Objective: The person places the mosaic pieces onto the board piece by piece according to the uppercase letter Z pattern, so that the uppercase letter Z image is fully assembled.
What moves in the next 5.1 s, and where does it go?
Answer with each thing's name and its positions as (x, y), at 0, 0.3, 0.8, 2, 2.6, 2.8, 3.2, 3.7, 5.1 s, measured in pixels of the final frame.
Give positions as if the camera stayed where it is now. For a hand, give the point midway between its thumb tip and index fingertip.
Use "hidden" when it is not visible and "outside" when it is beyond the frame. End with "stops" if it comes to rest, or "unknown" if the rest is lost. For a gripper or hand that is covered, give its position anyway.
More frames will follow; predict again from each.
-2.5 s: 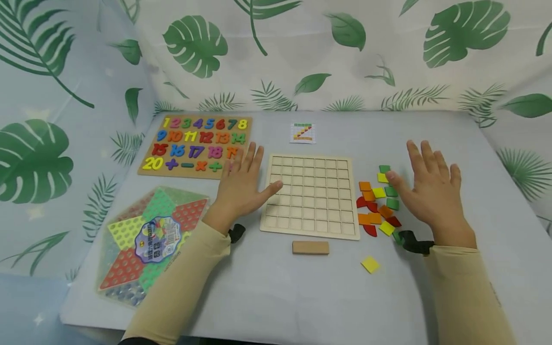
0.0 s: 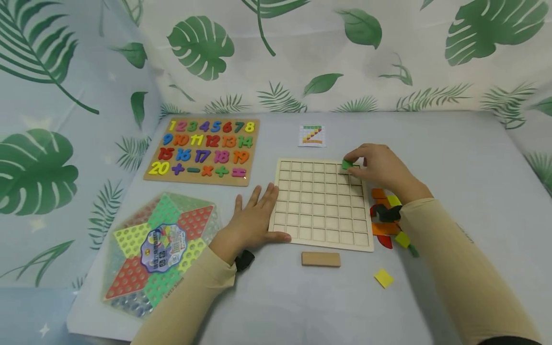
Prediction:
green square tile: (347, 165) (315, 167) (295, 167) stops
green square tile: (411, 189) (411, 189) (411, 189) (411, 189) (411, 189) (412, 190) (411, 186) (367, 170) (307, 168)
right hand: (355, 167) (325, 166) (303, 167) (376, 176) (421, 192) (421, 191) (419, 187) (377, 172) (315, 167)

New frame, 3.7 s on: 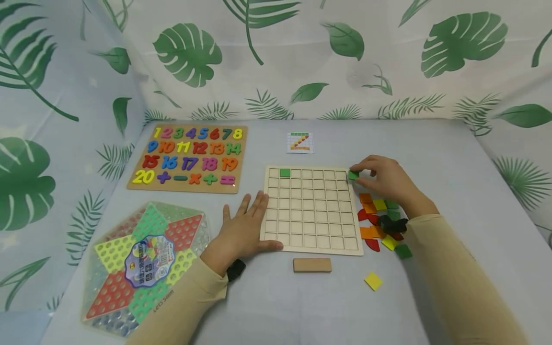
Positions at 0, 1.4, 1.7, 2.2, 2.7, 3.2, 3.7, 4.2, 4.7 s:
green square tile: (353, 175) (296, 173) stops
right hand: (362, 177) (303, 173) (309, 171) (352, 182) (394, 200) (399, 203) stops

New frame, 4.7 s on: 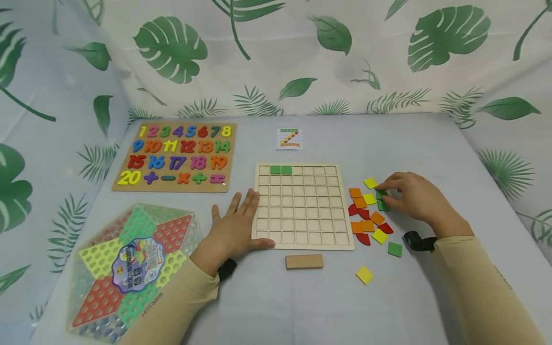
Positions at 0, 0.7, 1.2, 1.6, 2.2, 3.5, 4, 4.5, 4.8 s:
green square tile: (380, 195) (380, 195) (362, 183) (323, 171) (297, 170) stops
right hand: (388, 196) (384, 198) (367, 185) (331, 173) (303, 170) (356, 194) (386, 212) (392, 212) (388, 204)

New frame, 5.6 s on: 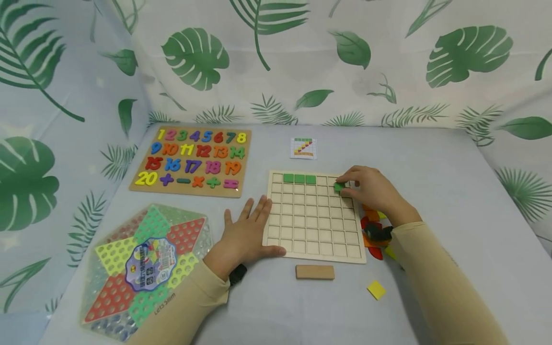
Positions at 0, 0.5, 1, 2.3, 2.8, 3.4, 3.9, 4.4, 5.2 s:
green square tile: (339, 188) (322, 179) stops
green square tile: (408, 265) (408, 265) (408, 265) (408, 265) (409, 264) (412, 253) (365, 201) (334, 182) (333, 180)
right hand: (348, 188) (330, 180) (328, 180) (403, 236) (415, 268) (419, 255) (374, 203) (343, 183) (345, 182)

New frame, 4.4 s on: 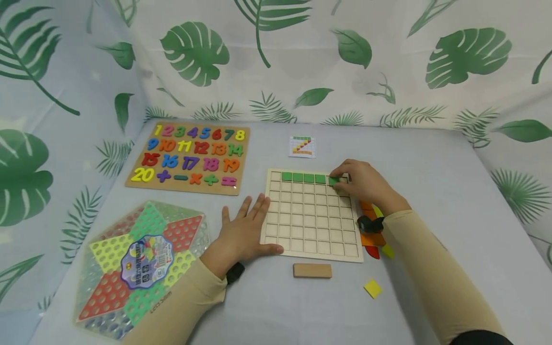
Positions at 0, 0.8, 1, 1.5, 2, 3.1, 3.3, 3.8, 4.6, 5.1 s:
red quarter-circle tile: (396, 242) (396, 242) (396, 242) (396, 242) (394, 240) (399, 230) (394, 223) (352, 197) (332, 187) (332, 188)
right hand: (341, 182) (344, 181) (352, 187) (379, 213) (404, 241) (403, 233) (397, 226) (358, 200) (337, 190) (341, 190)

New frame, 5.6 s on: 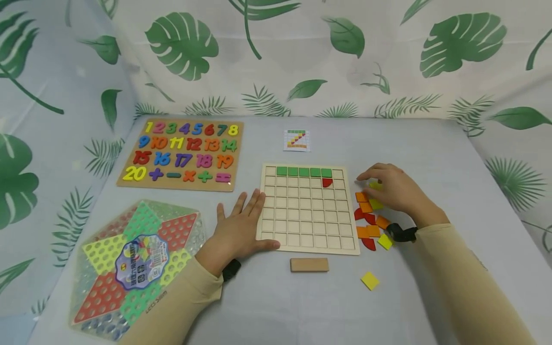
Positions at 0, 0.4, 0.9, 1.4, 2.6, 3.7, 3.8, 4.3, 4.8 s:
yellow square tile: (375, 186) (376, 187) (376, 187) (360, 184) (316, 183) stops
right hand: (369, 187) (382, 190) (383, 189) (367, 185) (323, 183) (365, 207) (369, 212) (377, 222) (377, 215)

